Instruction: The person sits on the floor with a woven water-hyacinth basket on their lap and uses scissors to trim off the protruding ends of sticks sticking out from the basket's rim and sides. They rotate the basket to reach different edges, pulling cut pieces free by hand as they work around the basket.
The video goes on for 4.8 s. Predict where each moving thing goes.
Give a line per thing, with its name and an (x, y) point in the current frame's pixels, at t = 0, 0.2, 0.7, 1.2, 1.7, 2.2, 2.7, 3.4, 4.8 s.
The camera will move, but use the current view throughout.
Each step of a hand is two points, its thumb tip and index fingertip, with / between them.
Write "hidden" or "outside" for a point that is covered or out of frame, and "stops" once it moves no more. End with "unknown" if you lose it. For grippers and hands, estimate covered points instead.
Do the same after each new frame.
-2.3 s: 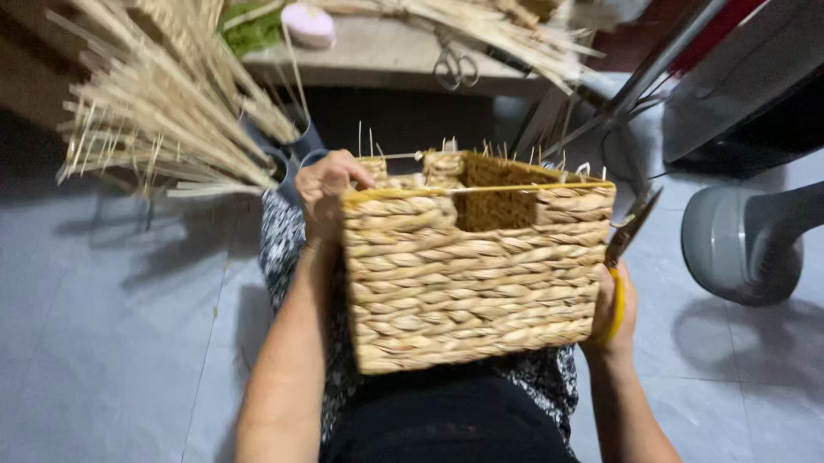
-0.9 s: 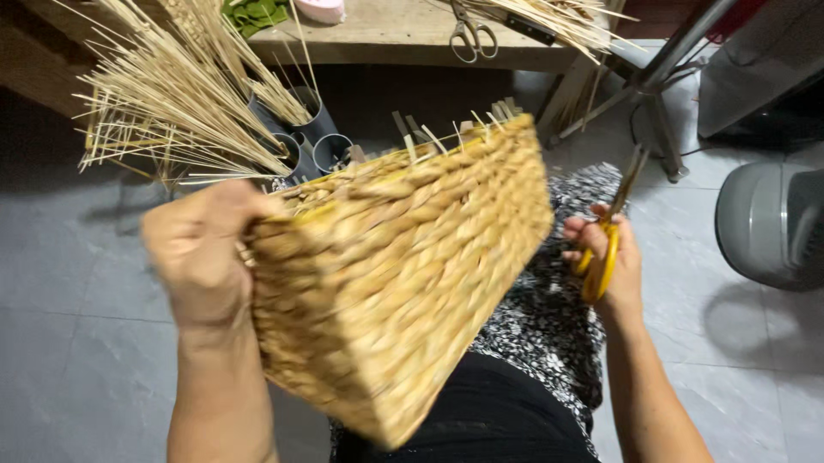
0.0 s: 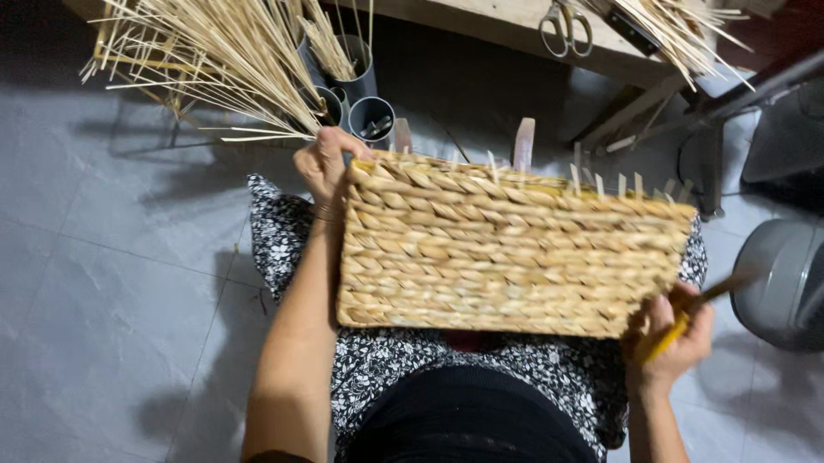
woven water-hyacinth basket: (509, 247) (527, 235) (509, 237) (508, 225) (502, 211) (499, 219) (500, 227) (483, 253) (496, 233)
yellow-handled scissors: (689, 313) (701, 304) (678, 297) (494, 246) (417, 192) (525, 207) (673, 257) (631, 307) (651, 304)
left hand: (323, 129)/(359, 154) (339, 126)/(364, 144) (313, 193)/(323, 178) (332, 186)/(332, 178) (336, 169)/(332, 165) (271, 178)/(262, 160) (350, 144)/(340, 122) (350, 172)/(346, 164) (601, 232)/(597, 228)
right hand: (661, 293)/(676, 290) (663, 290)/(683, 289) (653, 289)/(674, 280) (502, 281)/(499, 225) (427, 218)/(412, 167) (523, 230)/(524, 185) (647, 264)/(677, 246) (605, 315)/(641, 293) (621, 315)/(665, 284)

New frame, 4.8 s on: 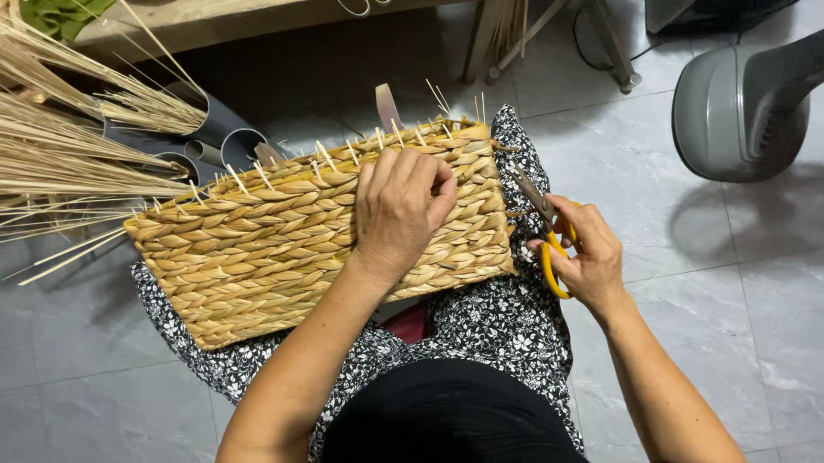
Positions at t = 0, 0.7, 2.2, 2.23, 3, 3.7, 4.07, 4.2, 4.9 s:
yellow-handled scissors: (548, 219) (553, 219) (522, 220) (523, 217) (528, 214) (488, 144) (464, 154) (466, 147) (544, 146)
left hand: (451, 178)/(440, 179) (433, 176)/(425, 166) (441, 155)/(444, 142) (444, 156)/(445, 143) (441, 160)/(442, 150) (438, 163)/(440, 150) (441, 164)/(445, 151) (445, 162)/(448, 146) (451, 180)/(440, 151)
right hand: (528, 241)/(550, 195) (532, 244)/(554, 198) (532, 247)/(522, 197) (532, 247)/(523, 197) (538, 246)/(533, 196) (501, 166)/(495, 120) (485, 163)/(475, 128) (482, 162)/(477, 125) (511, 159)/(526, 139)

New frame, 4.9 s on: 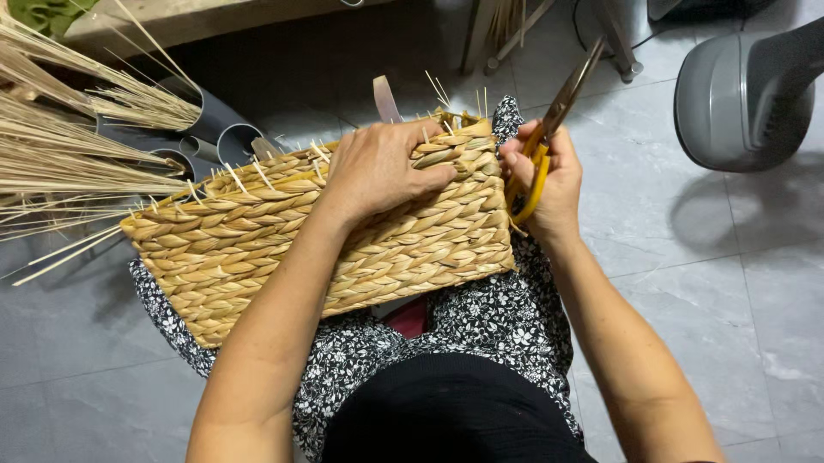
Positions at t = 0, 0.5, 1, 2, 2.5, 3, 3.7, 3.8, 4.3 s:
yellow-handled scissors: (543, 139) (543, 156) (539, 160) (546, 173) (547, 207) (531, 205) (531, 214) (529, 211) (534, 203)
left hand: (449, 175)/(439, 145) (459, 171)/(439, 153) (455, 169)/(444, 171) (444, 120)/(442, 136) (451, 143)/(448, 155) (454, 148)/(451, 159) (464, 156)/(460, 164) stops
right hand: (510, 153)/(525, 132) (515, 169)/(523, 150) (512, 173)/(519, 156) (523, 189)/(525, 155) (563, 244)/(547, 189) (549, 239)/(529, 182) (548, 252)/(534, 197) (544, 250)/(532, 196) (546, 241)/(535, 184)

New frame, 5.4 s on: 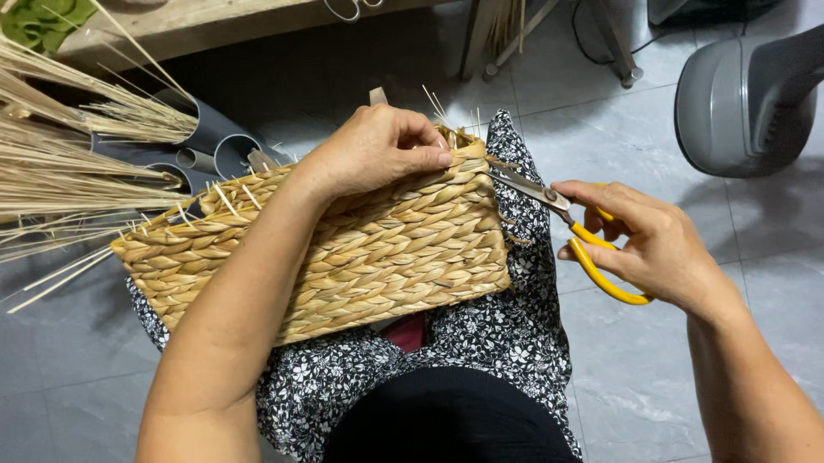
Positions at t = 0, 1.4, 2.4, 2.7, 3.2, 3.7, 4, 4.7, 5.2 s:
woven water-hyacinth basket: (328, 247) (313, 248) (316, 251) (324, 249) (322, 238) (326, 242) (308, 253) (300, 271) (302, 276)
yellow-handled scissors: (564, 208) (507, 189) (499, 206) (499, 220) (435, 249) (409, 177) (405, 186) (399, 239) (411, 235)
left hand: (446, 165)/(438, 161) (402, 188)/(390, 181) (319, 217)/(311, 205) (161, 242)/(137, 225) (175, 289)/(162, 280) (236, 231)/(194, 203) (241, 247)/(205, 227) (261, 292)/(236, 277) (262, 295)/(235, 281)
right hand: (564, 254)/(559, 189) (530, 215)/(501, 170) (518, 229)/(491, 182) (504, 244)/(484, 191) (456, 277)/(423, 222) (424, 207)/(407, 156) (406, 206)/(397, 159) (417, 275)/(391, 213) (417, 263)/(407, 210)

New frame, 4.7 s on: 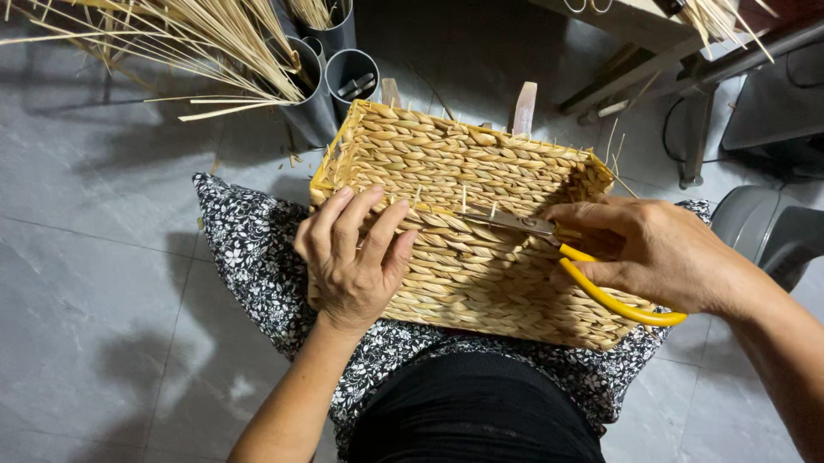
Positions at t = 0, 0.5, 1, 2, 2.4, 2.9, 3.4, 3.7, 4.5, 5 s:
woven water-hyacinth basket: (470, 225) (469, 230) (475, 231) (474, 232) (468, 230) (468, 232) (468, 232) (466, 232) (467, 231) (495, 227)
yellow-handled scissors: (556, 235) (570, 237) (537, 226) (508, 213) (533, 213) (492, 212) (489, 211) (490, 211) (498, 190) (683, 258)
left hand: (413, 227)/(402, 203) (412, 231)/(399, 206) (410, 232)/(399, 207) (406, 230)/(398, 209) (405, 226)/(390, 196) (405, 227)/(386, 207) (403, 228)/(387, 206) (402, 229)/(389, 206) (397, 227)/(387, 203) (445, 229)/(440, 210)
right hand: (567, 275)/(552, 208) (574, 264)/(566, 212) (549, 261)/(535, 198) (519, 253)/(512, 187) (547, 256)/(539, 187) (501, 252)/(495, 188) (492, 253)/(496, 189) (500, 249)/(498, 189) (514, 213)/(512, 166) (666, 300)/(672, 233)

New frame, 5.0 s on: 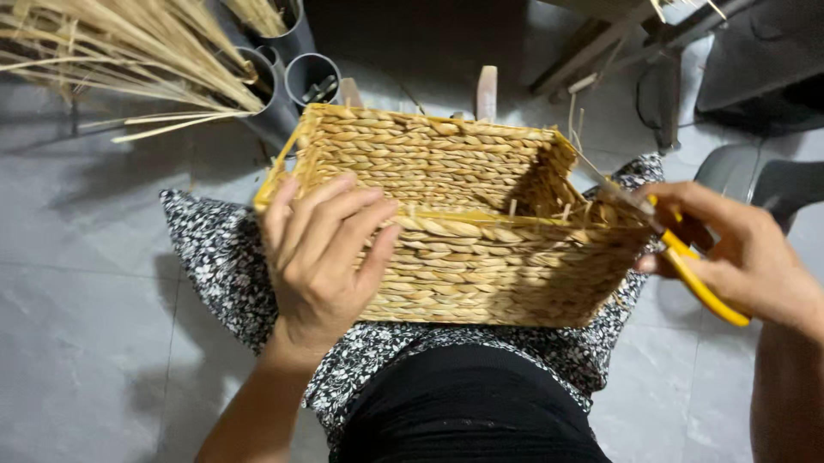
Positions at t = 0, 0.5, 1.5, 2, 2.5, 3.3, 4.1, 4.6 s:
yellow-handled scissors: (650, 225) (596, 250) (615, 247) (594, 239) (585, 243) (638, 246) (642, 245) (621, 243)
left hand: (398, 223)/(390, 205) (516, 210)/(500, 205) (512, 195)/(502, 183) (535, 214)/(520, 211) (526, 208)/(514, 209) (560, 204)/(561, 188) (573, 212)/(565, 204) (573, 211)/(564, 203)
right hand: (638, 269)/(637, 201) (598, 292)/(609, 234) (620, 289)/(631, 223) (610, 279)/(616, 220) (595, 281)/(602, 232) (644, 302)/(666, 243) (646, 295)/(664, 240) (627, 278)/(634, 237)

